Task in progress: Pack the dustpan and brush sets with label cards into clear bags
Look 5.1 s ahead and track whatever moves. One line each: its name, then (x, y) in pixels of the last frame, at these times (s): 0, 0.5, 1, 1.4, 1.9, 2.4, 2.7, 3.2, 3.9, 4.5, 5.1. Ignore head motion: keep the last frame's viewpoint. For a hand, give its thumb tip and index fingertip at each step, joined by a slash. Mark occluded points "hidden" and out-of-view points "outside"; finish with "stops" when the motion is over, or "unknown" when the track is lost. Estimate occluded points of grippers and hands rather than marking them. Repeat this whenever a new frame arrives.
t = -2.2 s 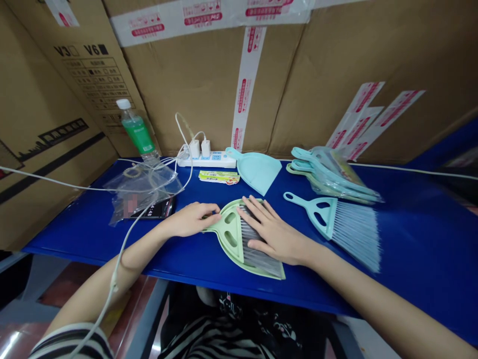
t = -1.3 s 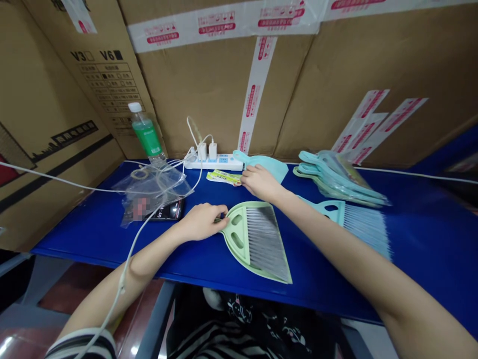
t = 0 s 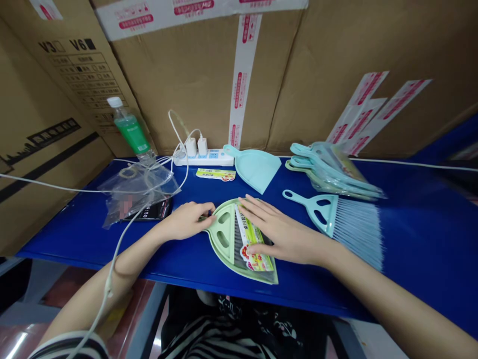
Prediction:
green dustpan and brush set: (240, 239) (240, 239) (241, 238) (241, 238) (242, 239) (246, 243) (248, 243) (251, 243) (262, 235) (265, 233) (270, 232)
yellow-green label card: (253, 242) (253, 240) (253, 240) (258, 241) (258, 241) (258, 241) (258, 241) (265, 245) (277, 236) (282, 234) (288, 233)
light blue hand brush: (338, 218) (338, 218) (338, 218) (338, 218) (346, 212) (357, 217) (363, 218) stops
clear plastic bag: (140, 190) (140, 190) (140, 190) (140, 190) (140, 190) (140, 190) (140, 190) (140, 190) (140, 190) (137, 190) (165, 188)
left hand: (216, 217)/(212, 224) (218, 218)/(212, 224) (217, 218)/(211, 225) (217, 218)/(211, 225) (217, 218)/(211, 226) (222, 221)/(218, 229) (222, 220)/(219, 227) (225, 219)/(224, 226) (180, 185)/(179, 187) (179, 184)/(168, 192) (199, 204)/(202, 209)
right hand: (245, 251)/(235, 209) (242, 249)/(235, 208) (243, 250)/(236, 209) (267, 209)/(265, 196) (310, 203)/(293, 200) (310, 201)/(301, 201) (267, 204)/(263, 203) (264, 200)/(262, 209) (279, 197)/(275, 204) (270, 196)/(260, 198) (285, 199)/(269, 201)

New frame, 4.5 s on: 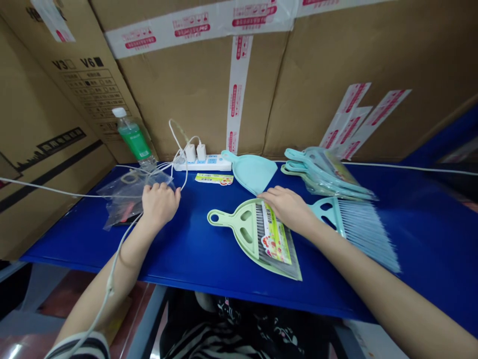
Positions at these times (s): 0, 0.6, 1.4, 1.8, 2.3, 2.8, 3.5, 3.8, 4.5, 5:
green dustpan and brush set: (262, 235) (267, 234) (273, 226) (275, 225) (281, 229) (281, 230) (278, 233) stops
yellow-green label card: (275, 234) (280, 233) (290, 224) (291, 223) (296, 226) (296, 228) (294, 232) stops
clear plastic bag: (139, 194) (166, 192) (204, 214) (207, 220) (207, 219) (206, 219) (211, 221) (213, 222) (216, 222) (219, 221)
left hand: (179, 189)/(169, 196) (198, 208)/(201, 212) (226, 251)/(230, 254) (224, 257)/(238, 257) (225, 243)/(230, 244) (222, 238)/(224, 240) (223, 236)/(222, 240) (225, 240)/(223, 244) (226, 242)/(238, 239) (224, 251)/(243, 252)
right hand: (266, 200)/(257, 202) (280, 202)/(266, 204) (290, 195)/(279, 195) (297, 196)/(282, 197) (301, 199)/(287, 200) (298, 200)/(284, 202) (294, 201)/(282, 204) (292, 201)/(282, 203) (289, 203)/(280, 205) (292, 199)/(282, 201)

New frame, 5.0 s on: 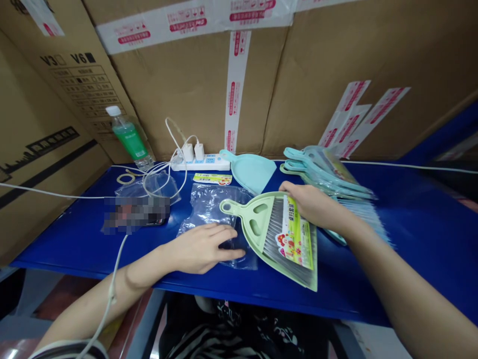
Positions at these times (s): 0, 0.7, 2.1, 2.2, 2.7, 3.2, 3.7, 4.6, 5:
green dustpan and brush set: (275, 233) (261, 243) (248, 242) (245, 241) (244, 238) (241, 234) (239, 230) (236, 225) (236, 223)
yellow-green label card: (296, 234) (279, 243) (268, 242) (265, 241) (262, 236) (259, 232) (259, 228) (255, 223) (255, 222)
clear plastic bag: (218, 223) (218, 229) (228, 239) (228, 239) (230, 238) (232, 234) (235, 232) (246, 229) (248, 228)
left hand: (223, 254)/(243, 254) (220, 248)/(240, 249) (197, 213)/(195, 223) (196, 213)/(194, 224) (194, 213)/(190, 221) (192, 211)/(188, 218) (190, 211)/(186, 220) (187, 207)/(183, 212) (186, 206)/(182, 212)
right hand: (292, 199)/(282, 202) (278, 209)/(268, 210) (266, 197)/(263, 208) (266, 198)/(263, 206) (260, 198)/(262, 201) (262, 198)/(256, 197) (265, 201)/(261, 193) (269, 209)/(270, 198) (278, 206)/(273, 198)

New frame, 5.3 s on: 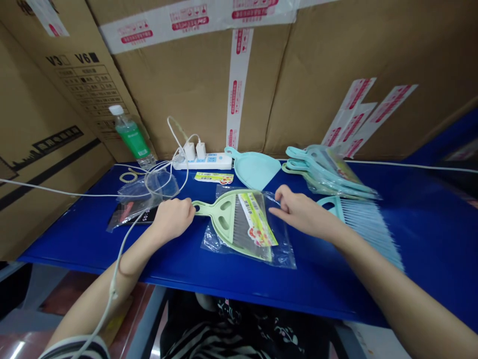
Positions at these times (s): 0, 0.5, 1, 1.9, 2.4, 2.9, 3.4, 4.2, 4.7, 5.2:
right hand: (272, 210)/(274, 205) (263, 232)/(279, 235) (260, 231)/(274, 241) (258, 225)/(249, 210) (265, 224)/(258, 201) (274, 238)/(266, 204) (266, 229)/(261, 203) (259, 231)/(252, 205) (256, 230)/(249, 202) (275, 254)/(261, 209)

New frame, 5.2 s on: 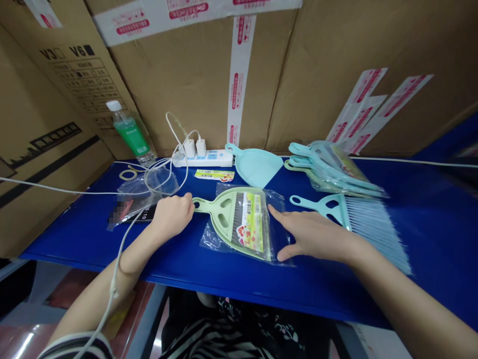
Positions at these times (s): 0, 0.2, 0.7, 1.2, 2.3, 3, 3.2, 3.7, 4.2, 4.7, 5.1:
yellow-green label card: (252, 220) (251, 221) (252, 222) (252, 222) (238, 221) (238, 225) (238, 225) (236, 228) (233, 231) stops
clear plastic bag: (249, 224) (250, 225) (250, 226) (250, 226) (243, 229) (242, 233) (242, 233) (239, 235) stops
left hand: (188, 202)/(185, 205) (188, 202)/(184, 206) (190, 199)/(187, 200) (224, 235)/(224, 225) (209, 227)/(209, 234) (209, 217)/(207, 225) (209, 216)/(207, 224) (213, 215)/(209, 218) (214, 215)/(214, 213) (222, 247)/(227, 220) (215, 249)/(218, 240)
right hand: (277, 253)/(263, 208) (275, 253)/(261, 208) (274, 207)/(272, 198) (268, 196)/(262, 198) (270, 201)/(260, 208) (275, 216)/(266, 211) (274, 213)/(271, 215) (277, 222)/(280, 228) (265, 213)/(276, 216) (263, 229)/(276, 224) (263, 231)/(278, 227)

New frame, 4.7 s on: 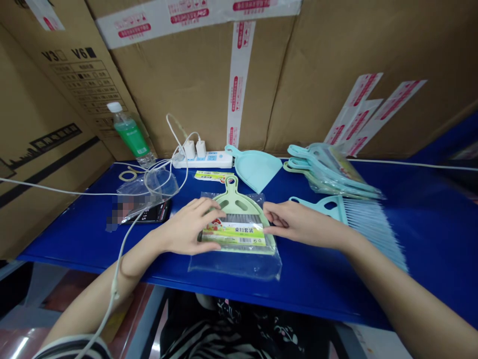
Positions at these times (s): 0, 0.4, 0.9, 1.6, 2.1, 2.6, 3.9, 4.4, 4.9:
clear plastic bag: (236, 236) (236, 235) (241, 230) (240, 229) (239, 229) (239, 229) (239, 221) stops
left hand: (221, 248)/(226, 221) (214, 250)/(218, 241) (218, 239)/(218, 239) (221, 239)/(218, 244) (220, 238)/(219, 244) (220, 240)/(218, 246) (219, 226)/(220, 232) (217, 224)/(218, 228) (216, 223)/(217, 227)
right hand: (262, 230)/(275, 225) (262, 232)/(276, 228) (264, 229)/(280, 224) (264, 230)/(281, 226) (257, 241)/(269, 236) (257, 237)/(261, 240) (251, 231)/(264, 245) (258, 234)/(262, 241) (259, 229)/(253, 228)

